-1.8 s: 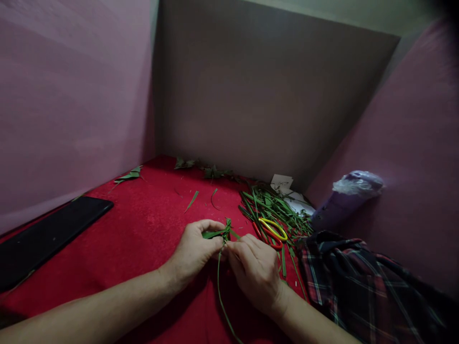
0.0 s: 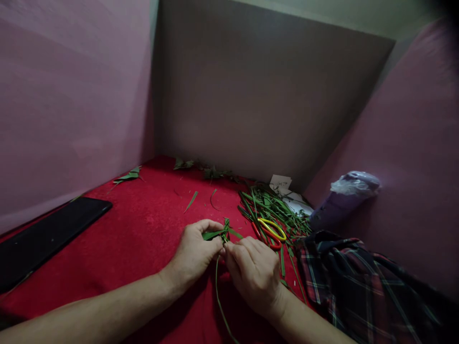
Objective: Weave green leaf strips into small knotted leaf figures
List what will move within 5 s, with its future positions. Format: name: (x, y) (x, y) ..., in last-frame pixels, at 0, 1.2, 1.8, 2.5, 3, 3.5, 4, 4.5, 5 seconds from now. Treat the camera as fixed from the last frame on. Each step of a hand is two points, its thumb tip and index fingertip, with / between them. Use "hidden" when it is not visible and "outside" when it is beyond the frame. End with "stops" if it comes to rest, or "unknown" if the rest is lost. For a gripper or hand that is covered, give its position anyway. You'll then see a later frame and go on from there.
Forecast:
left hand: (224, 241)/(225, 230) (226, 237)/(223, 228) (225, 239)/(224, 231) (226, 240)/(224, 231) (227, 240)/(222, 223) (224, 222)/(224, 231) (225, 231)/(223, 224) stops
right hand: (228, 250)/(228, 258) (227, 250)/(232, 265) (229, 248)/(232, 262) (228, 248)/(230, 260) (230, 247)/(230, 254) (233, 247)/(228, 244) (234, 245)/(232, 243) (236, 243)/(234, 248) (233, 244)/(235, 253)

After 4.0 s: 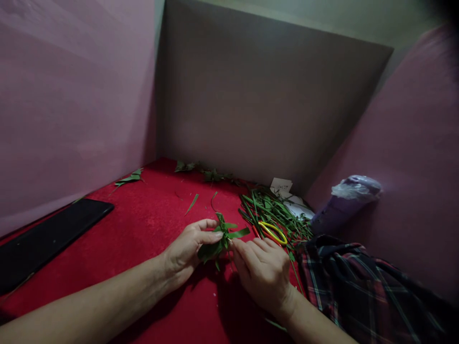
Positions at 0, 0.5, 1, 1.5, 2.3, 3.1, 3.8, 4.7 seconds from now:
left hand: (225, 234)/(223, 227) (225, 230)/(223, 232) (225, 231)/(223, 235) (224, 231)/(224, 235) (221, 231)/(222, 234) (227, 232)/(225, 224) (227, 229)/(226, 220) (222, 218)/(213, 233)
right hand: (234, 249)/(232, 246) (237, 247)/(234, 252) (233, 247)/(235, 257) (232, 246)/(234, 252) (232, 248)/(236, 261) (232, 238)/(237, 251) (230, 244)/(238, 260) (227, 254)/(233, 266)

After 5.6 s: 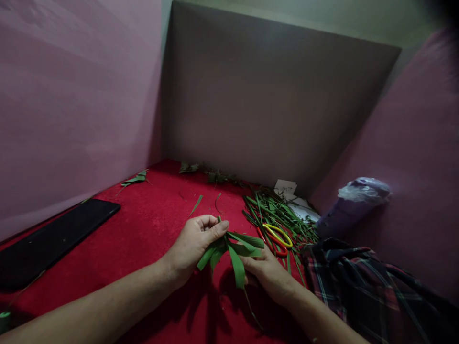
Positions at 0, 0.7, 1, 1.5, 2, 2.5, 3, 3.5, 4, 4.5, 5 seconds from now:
right hand: (232, 254)/(234, 263) (232, 255)/(235, 263) (231, 256)/(236, 264) (234, 254)/(241, 268) (230, 256)/(235, 262) (229, 257)/(240, 263) (229, 256)/(238, 263) (232, 251)/(240, 256) (231, 252)/(234, 257) stops

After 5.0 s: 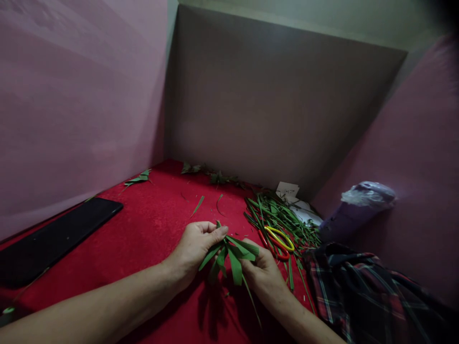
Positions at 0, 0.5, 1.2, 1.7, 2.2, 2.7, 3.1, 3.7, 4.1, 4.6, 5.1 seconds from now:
right hand: (232, 252)/(236, 263) (234, 255)/(231, 256) (234, 254)/(237, 264) (237, 258)/(237, 265) (240, 261)/(228, 253) (237, 258)/(239, 269) (237, 258)/(238, 269) (234, 259)/(237, 265) (236, 260)/(239, 265) (231, 262)/(239, 264) (230, 258)/(239, 263)

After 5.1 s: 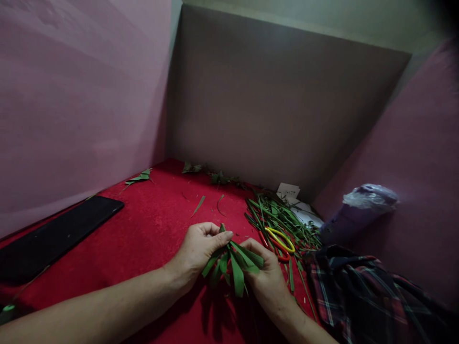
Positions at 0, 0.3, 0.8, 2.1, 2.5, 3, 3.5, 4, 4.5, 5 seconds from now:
woven green leaf figure with long stem: (229, 247) (229, 248) (227, 244) (230, 247) (230, 244) (230, 243) (231, 247) (232, 247) (235, 241) (238, 236)
left hand: (236, 231)/(223, 242) (236, 232)/(223, 243) (233, 228)/(221, 238) (237, 231)/(225, 241) (236, 230)/(224, 241) (236, 228)/(224, 240) (238, 230)/(225, 241) (236, 230)/(226, 241) (225, 219)/(225, 228) (221, 217)/(218, 219)
right hand: (231, 259)/(240, 264) (231, 257)/(238, 263) (235, 260)/(240, 261) (233, 257)/(239, 262) (233, 258)/(239, 259) (232, 259)/(233, 255) (230, 259)/(233, 254) (232, 258)/(231, 253) (238, 250)/(241, 249) (241, 249)/(245, 252)

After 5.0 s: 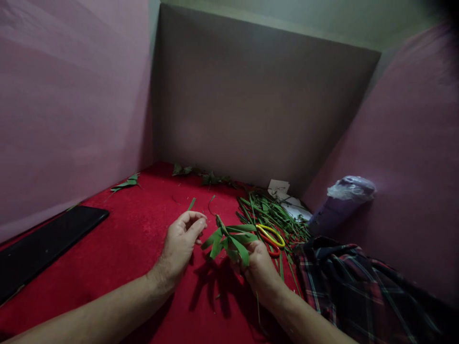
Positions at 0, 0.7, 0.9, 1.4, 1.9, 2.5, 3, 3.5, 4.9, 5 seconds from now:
left hand: (208, 220)/(206, 222) (221, 233)/(220, 232) (223, 233)/(219, 239) (224, 233)/(222, 242) (224, 229)/(224, 243) (222, 230)/(218, 245) (223, 231)/(218, 249) (223, 230)/(218, 246) (225, 236)/(218, 251) (225, 235)/(218, 251)
right hand: (229, 249)/(234, 252) (225, 250)/(224, 242) (227, 247)/(230, 248) (228, 245)/(229, 247) (225, 254)/(229, 247) (223, 252)/(225, 250) (225, 252)/(227, 250) (223, 251)/(224, 252) stops

